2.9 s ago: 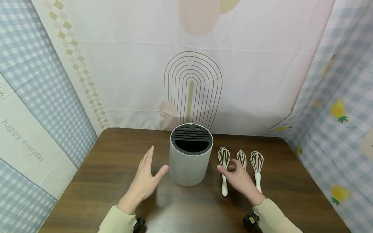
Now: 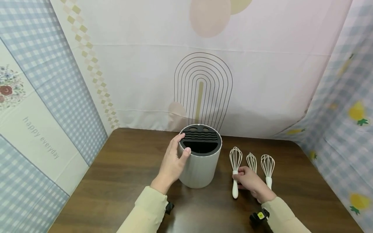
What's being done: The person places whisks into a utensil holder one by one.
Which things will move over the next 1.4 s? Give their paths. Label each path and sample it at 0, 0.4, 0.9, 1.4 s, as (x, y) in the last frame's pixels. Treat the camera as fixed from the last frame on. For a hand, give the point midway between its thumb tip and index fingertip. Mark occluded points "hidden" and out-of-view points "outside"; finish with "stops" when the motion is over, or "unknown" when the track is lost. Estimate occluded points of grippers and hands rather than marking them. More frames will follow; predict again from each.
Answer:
white balloon whisk: (235, 170) (241, 154) (244, 137) (249, 125)
right hand: (236, 172) (240, 157) (242, 140) (245, 129)

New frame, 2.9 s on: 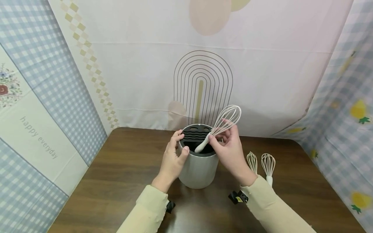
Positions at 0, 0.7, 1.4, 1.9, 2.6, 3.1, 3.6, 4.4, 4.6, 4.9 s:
white balloon whisk: (214, 131) (205, 140) (195, 144) stops
white balloon whisk: (269, 175) (269, 175) (269, 175) (269, 175) (269, 175) (269, 175) (269, 175) (262, 172) (261, 171) (262, 159)
right hand: (217, 128) (207, 132) (207, 136) (237, 141) (265, 160) (273, 167) (273, 174) (268, 180) (268, 178) (270, 166)

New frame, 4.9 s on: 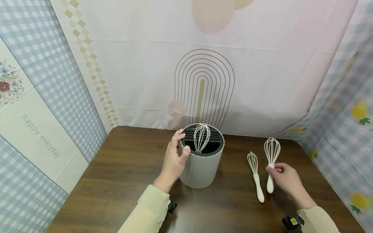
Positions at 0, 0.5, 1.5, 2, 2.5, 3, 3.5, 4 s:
white balloon whisk: (272, 162) (260, 146) (236, 124) (215, 130) (215, 135) (214, 139) (214, 143) (211, 145)
right hand: (271, 166) (257, 151) (231, 126) (213, 132) (216, 131) (217, 130) (217, 132) (215, 134)

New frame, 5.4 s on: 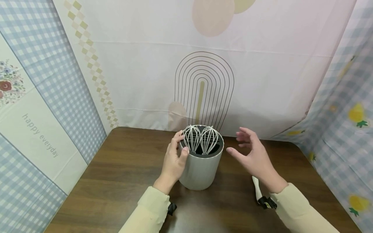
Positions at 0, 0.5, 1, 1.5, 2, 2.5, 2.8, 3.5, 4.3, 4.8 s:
narrow cream whisk: (255, 180) (255, 180) (255, 180) (255, 177) (255, 177) (255, 176) (254, 171) (258, 147) (257, 129) (249, 123)
right hand: (235, 139) (251, 155) (257, 167) (257, 175) (258, 177) (258, 178) (257, 173) (256, 152) (251, 133) (243, 127)

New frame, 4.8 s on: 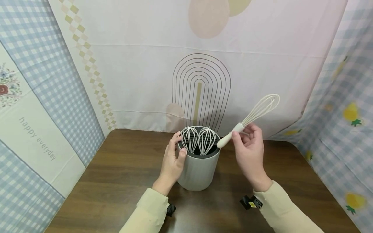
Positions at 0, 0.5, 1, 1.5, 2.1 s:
narrow cream whisk: (245, 123) (240, 122) (227, 128) (219, 137) (215, 142)
right hand: (240, 127) (235, 128) (224, 132) stops

